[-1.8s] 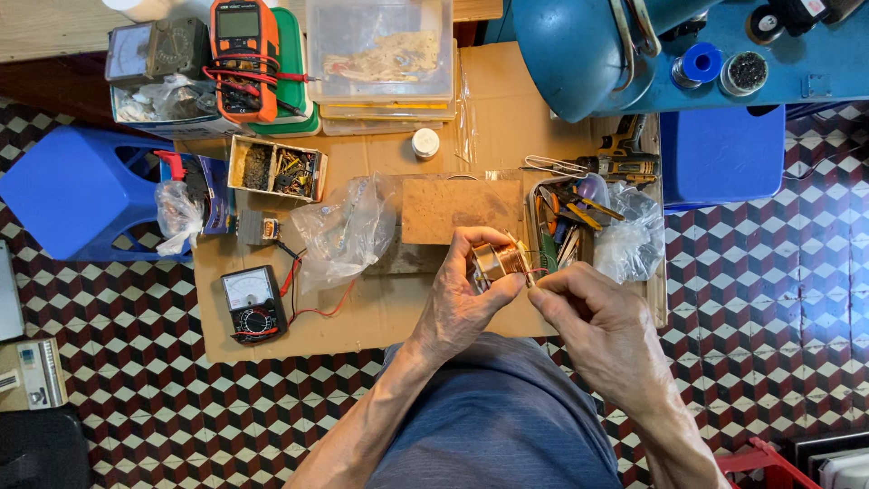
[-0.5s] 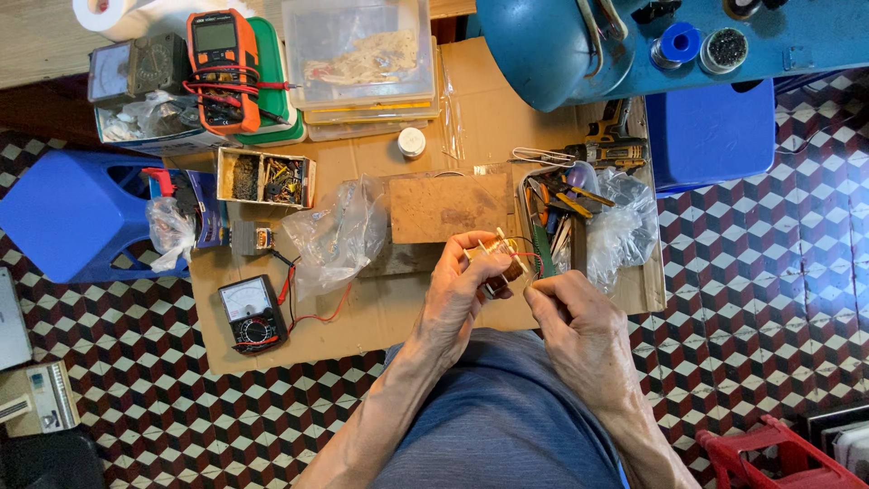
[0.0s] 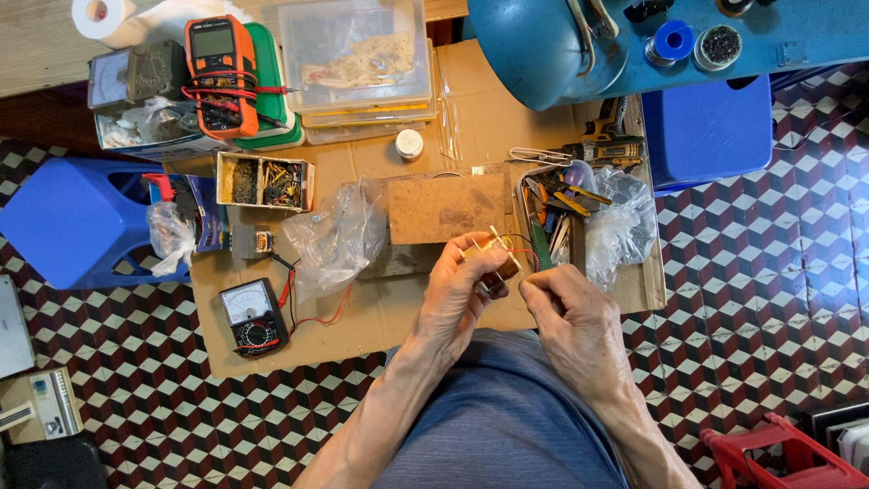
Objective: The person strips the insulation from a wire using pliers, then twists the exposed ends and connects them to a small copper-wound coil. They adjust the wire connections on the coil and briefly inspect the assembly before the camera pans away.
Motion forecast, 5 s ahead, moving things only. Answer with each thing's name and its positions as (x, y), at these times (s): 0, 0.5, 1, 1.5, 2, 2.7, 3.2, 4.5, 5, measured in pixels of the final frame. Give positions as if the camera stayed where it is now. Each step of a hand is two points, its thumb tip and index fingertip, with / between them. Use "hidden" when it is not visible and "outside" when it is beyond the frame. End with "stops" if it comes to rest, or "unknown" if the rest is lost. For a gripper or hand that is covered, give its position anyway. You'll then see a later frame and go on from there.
small copper-wound coil with wire leads: (493, 266) (485, 264) (475, 253) (480, 266) (495, 302) (492, 298) (480, 276) stops
left hand: (495, 251)/(489, 235) (472, 244)/(480, 243) (453, 233)/(468, 231) (462, 248)/(479, 243) (507, 339)/(503, 276) (507, 332)/(494, 262) (494, 298)/(482, 245) (472, 263)/(485, 252) (471, 264)/(482, 253)
right hand: (529, 289)/(528, 289) (519, 279)/(520, 280) (515, 268)/(513, 273) (517, 256)/(508, 261) (521, 245)/(525, 247) (520, 229)/(529, 233) (499, 215)/(505, 217) (489, 223)/(493, 229) (489, 225)/(493, 232)

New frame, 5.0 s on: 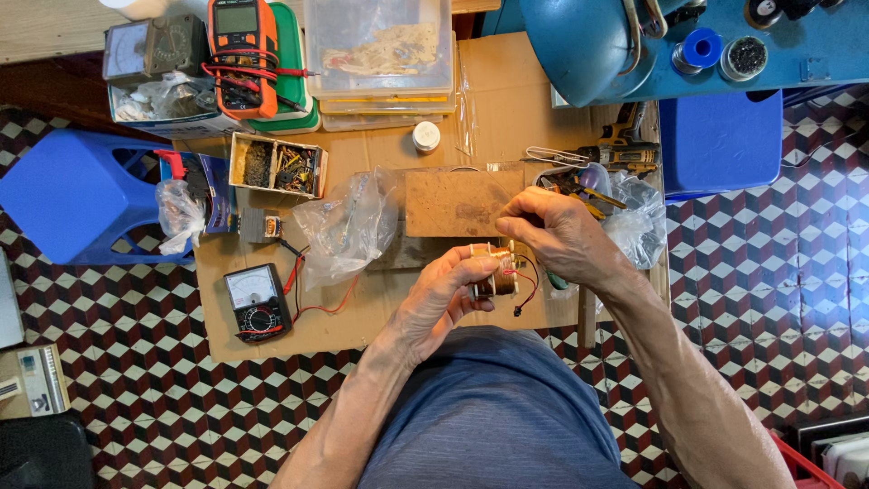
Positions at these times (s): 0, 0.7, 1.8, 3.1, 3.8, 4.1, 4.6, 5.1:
small copper-wound coil with wire leads: (493, 270) (487, 269) (480, 268) (487, 266) (479, 215) (479, 217) (475, 223) (469, 213)
left hand: (485, 261)/(494, 251) (479, 257)/(494, 256) (478, 269)/(484, 245) (502, 280)/(494, 243) (496, 221)/(483, 199) (496, 222)/(484, 203) (488, 229)/(481, 201) (487, 215)/(476, 192)
right hand: (504, 224)/(506, 230) (498, 225)/(498, 228) (500, 241)/(500, 253) (499, 230)/(501, 227) (502, 197)/(506, 192) (507, 203)/(513, 204) (499, 196)/(501, 193) (484, 195)/(491, 192)

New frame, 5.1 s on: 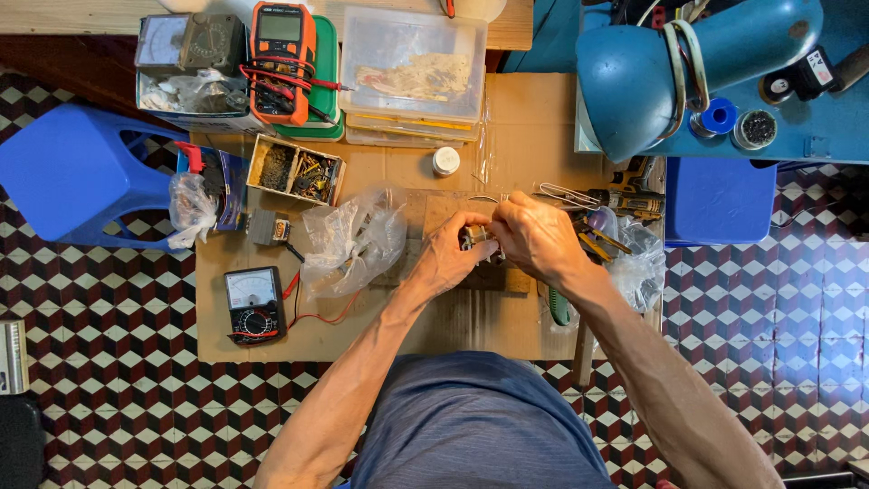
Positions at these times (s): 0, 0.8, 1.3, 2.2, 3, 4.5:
small copper-wound coil with wire leads: (478, 240) (486, 241) (481, 237) (485, 239) (454, 208) hidden
left hand: (495, 245)/(486, 220) (496, 247)/(492, 224) (493, 242)/(490, 222) (481, 228)/(500, 236) (787, 307)/(784, 300) outside
right hand: (495, 225)/(501, 223) (502, 211)/(508, 212) (488, 206)/(492, 209) (597, 279)/(577, 294) (672, 262)/(673, 241) outside

